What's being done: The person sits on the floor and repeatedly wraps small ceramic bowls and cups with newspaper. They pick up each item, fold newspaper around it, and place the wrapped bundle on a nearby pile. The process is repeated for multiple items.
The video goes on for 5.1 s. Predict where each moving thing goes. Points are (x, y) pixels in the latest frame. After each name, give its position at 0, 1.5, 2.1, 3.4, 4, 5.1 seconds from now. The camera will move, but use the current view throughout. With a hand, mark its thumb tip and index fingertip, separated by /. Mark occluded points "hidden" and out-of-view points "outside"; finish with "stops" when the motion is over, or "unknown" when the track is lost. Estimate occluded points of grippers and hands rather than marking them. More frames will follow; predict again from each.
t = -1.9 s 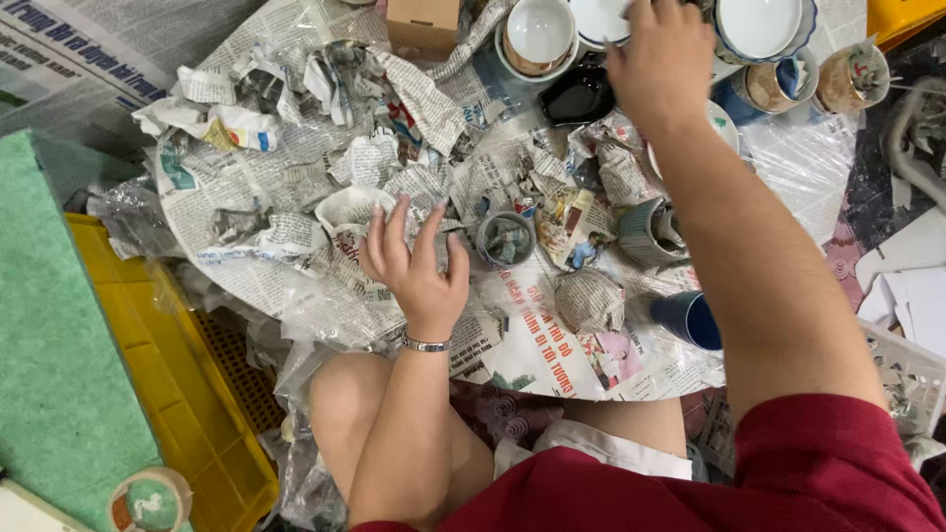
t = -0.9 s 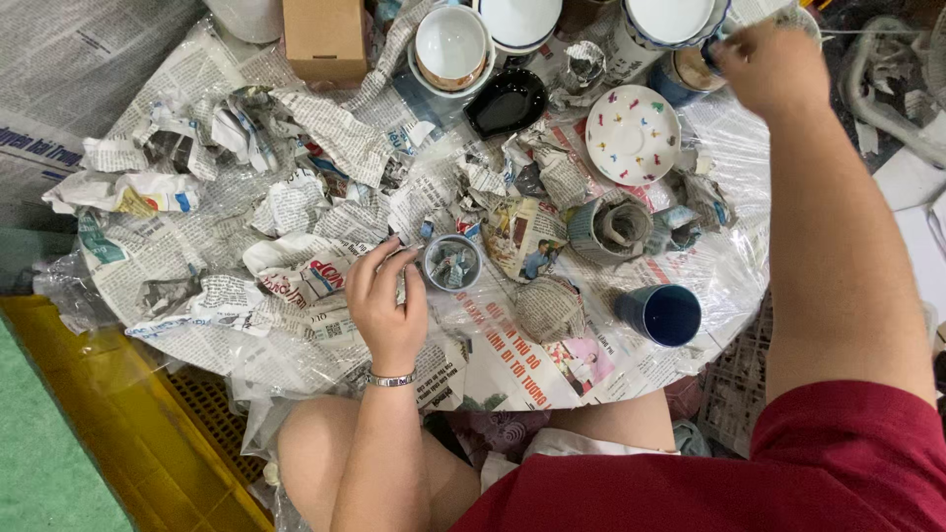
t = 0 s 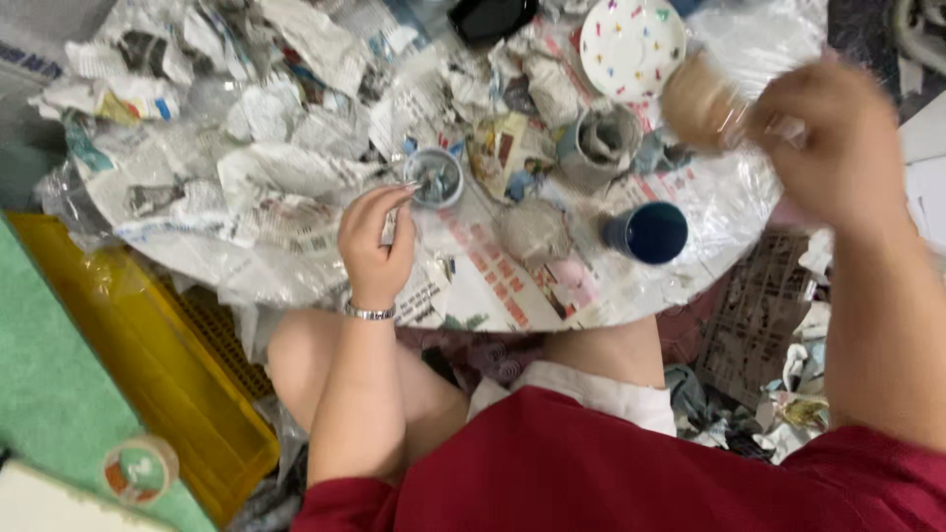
tan ceramic cup with white interior: (702, 103) (495, 313) (495, 316) (502, 363) stops
newspaper sheet with blue picture: (769, 127) (498, 313) (494, 319) (538, 346) (532, 356) (548, 389)
left hand: (406, 205)/(407, 190) (477, 295)/(477, 274) (485, 299)/(480, 279) (515, 353)/(501, 355) (512, 339)/(507, 332) (535, 365)/(536, 359)
right hand: (756, 138)/(760, 128) (510, 458)/(491, 434) (470, 412)/(476, 403) (544, 327)/(533, 315) (515, 361)/(538, 307) (570, 324)/(588, 328)

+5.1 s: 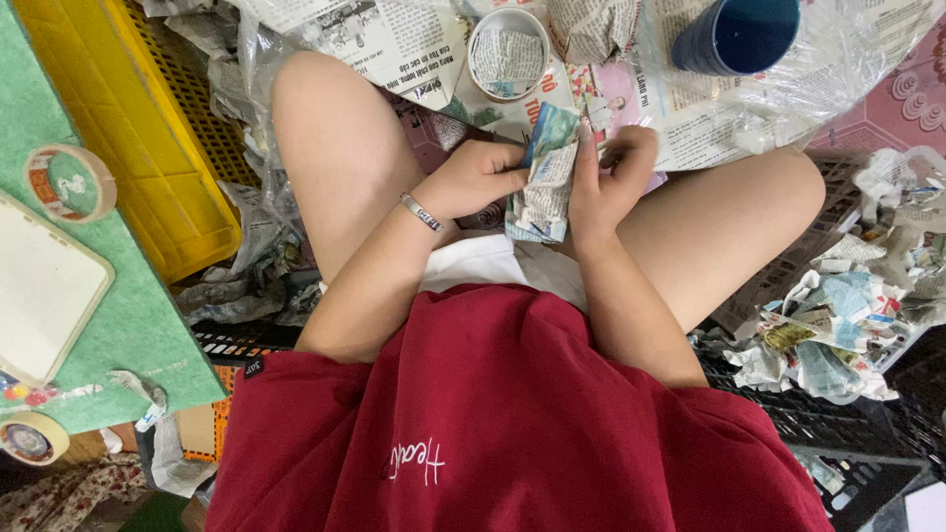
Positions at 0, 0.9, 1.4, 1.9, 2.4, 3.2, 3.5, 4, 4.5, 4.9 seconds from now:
newspaper sheet with blue picture: (544, 174) (530, 122) (523, 133) (598, 231) (584, 206) (591, 157) (549, 162) (395, 53) (378, 12) (379, 5)
left hand: (533, 174)/(535, 171) (485, 115)/(493, 107) (459, 98)/(472, 65) (558, 253)/(560, 177) (528, 222)/(534, 145) (540, 306)/(531, 289) (488, 157)/(485, 129) (416, 52)/outside (436, 73)/(402, 16) (440, 77)/(409, 20)
right hand: (589, 131)/(608, 143) (580, 137)/(578, 117) (599, 147)/(599, 123) (669, 148)/(651, 171) (688, 187)/(665, 174) (720, 106)/(692, 103) (628, 61)/(599, 54) (513, 76)/(513, 27) (511, 44)/(508, 17) (511, 43)/(520, 27)

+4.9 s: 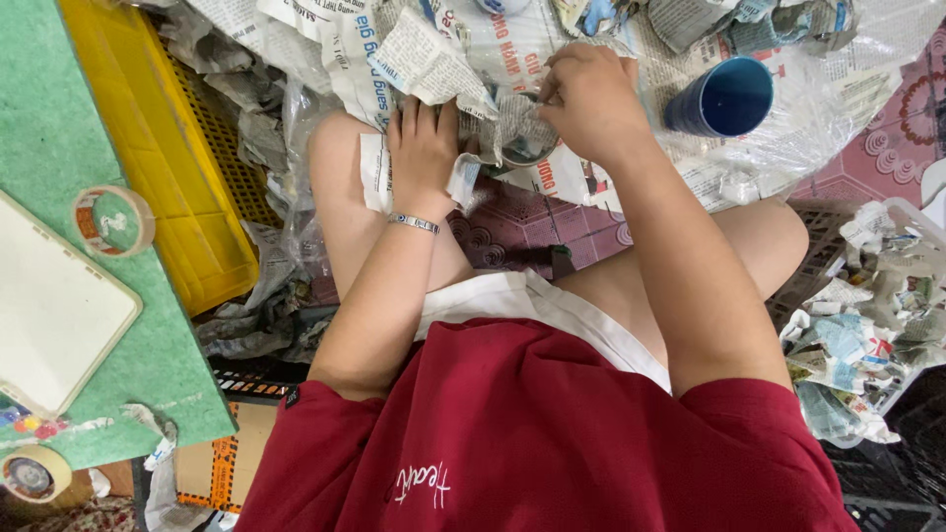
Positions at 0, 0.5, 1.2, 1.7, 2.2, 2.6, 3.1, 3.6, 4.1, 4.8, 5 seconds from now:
tan ceramic cup with white interior: (525, 133) (526, 130) (510, 87) (463, 101) (497, 112) (496, 109) (490, 114) hidden hidden hidden hidden
newspaper sheet with blue picture: (421, 81) (423, 86) (425, 92) (426, 86) (441, 74) (457, 85) (479, 92) (475, 105) (481, 106) (488, 112) (484, 125)
left hand: (472, 142)/(448, 94) (473, 142)/(454, 103) (510, 149)/(508, 90) (503, 158)/(500, 118) (498, 162)/(481, 68) (512, 164)/(473, 71) (505, 166)/(458, 90) (487, 156)/(457, 86) (460, 64)/(449, 32) (527, 11)/outside (524, 29)/(523, 18)
right hand: (540, 116)/(549, 103) (528, 137)/(542, 90) (529, 152)/(532, 134) (472, 151)/(477, 129) (491, 159)/(496, 133) (561, 206)/(605, 160) (548, 187)/(570, 153) (507, 189)/(502, 145) (505, 161)/(502, 146) stops

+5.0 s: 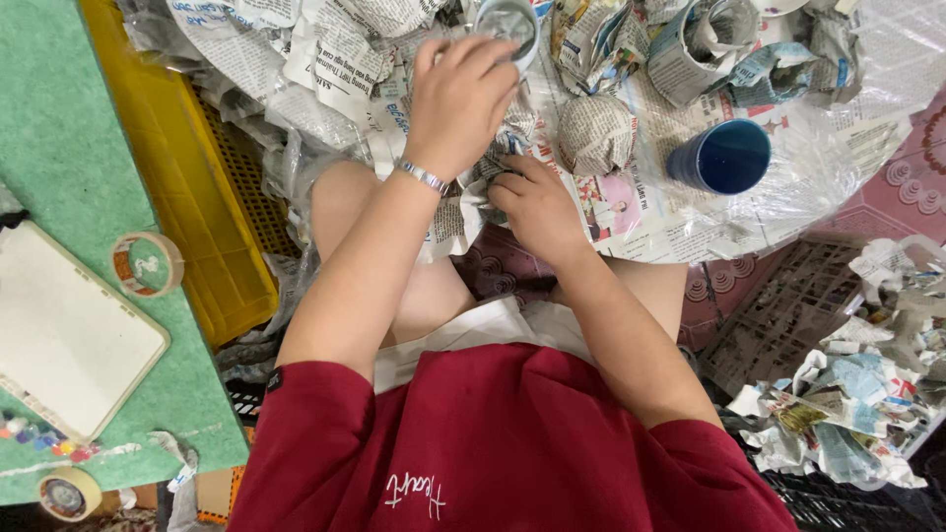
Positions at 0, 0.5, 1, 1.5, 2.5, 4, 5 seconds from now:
newspaper sheet with blue picture: (476, 174) (463, 153) (459, 159) (445, 162) (460, 149) (563, 303) (583, 313)
left hand: (510, 88)/(508, 79) (464, 179)/(467, 179) (463, 196)/(464, 173) (446, 230)/(452, 218) (447, 157)/(430, 116) (559, 291)/(560, 276) (590, 344)/(580, 277)
right hand: (505, 204)/(496, 196) (491, 205)/(488, 181) (494, 204)/(484, 158) (495, 201)/(477, 176) (474, 201)/(469, 171) (592, 319)/(586, 282) (638, 303)/(619, 285)

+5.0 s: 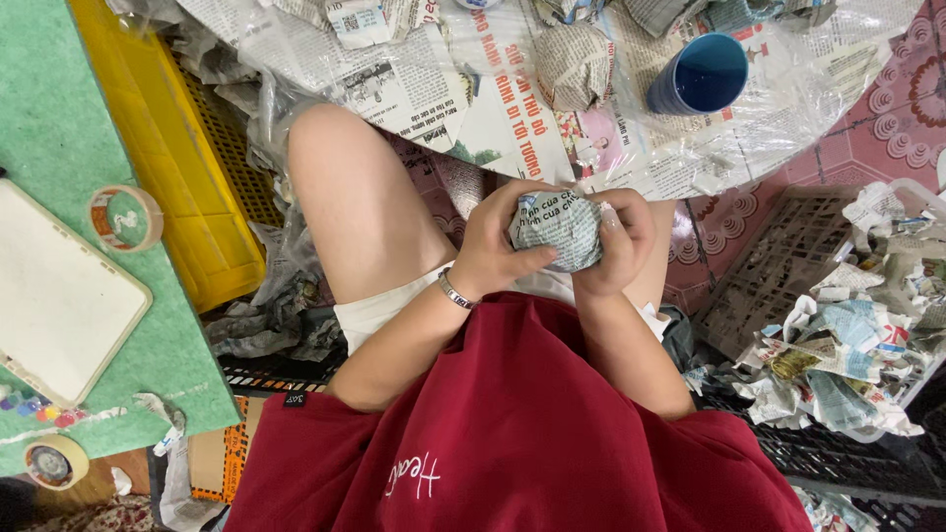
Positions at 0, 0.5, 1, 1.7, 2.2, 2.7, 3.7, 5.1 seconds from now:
newspaper sheet with blue picture: (556, 231) (563, 227) (562, 236) (545, 258) (544, 269) (567, 228) (551, 201) (565, 27)
left hand: (560, 252)/(552, 192) (540, 245)/(525, 233) (527, 221)/(524, 236) (525, 198)/(586, 193) (539, 213)/(604, 201) (548, 248)/(548, 152) (578, 247)/(558, 183) (554, 122)/(556, 9)
right hand: (610, 220)/(593, 205) (614, 180)/(569, 180) (602, 217)/(575, 207) (579, 270)/(537, 241) (584, 289)/(529, 240) (610, 238)/(560, 202) (588, 171)/(557, 152) (558, 67)/(577, 23)

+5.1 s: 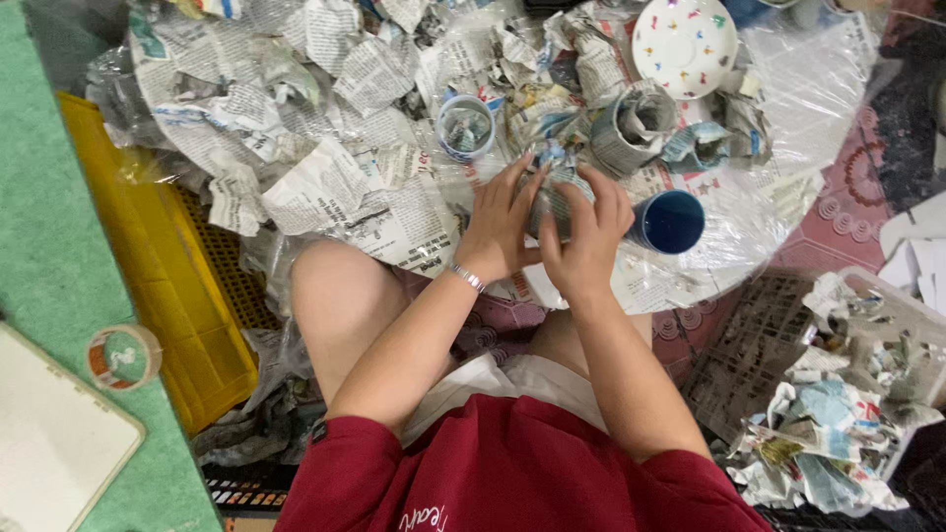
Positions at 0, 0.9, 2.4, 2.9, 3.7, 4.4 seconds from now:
small crumpled newspaper piece: (466, 126) (457, 186) (486, 152) (513, 237) (516, 203) (539, 277)
left hand: (546, 248)/(541, 165) (470, 235)/(419, 167) (440, 223)/(460, 194) (475, 257)/(476, 200) (481, 233)/(486, 231) (512, 305)/(518, 236)
right hand: (548, 214)/(561, 182) (492, 180)/(488, 173) (526, 185)/(534, 174) (553, 209)/(546, 217) (570, 228)/(577, 221) (557, 244)/(556, 235)

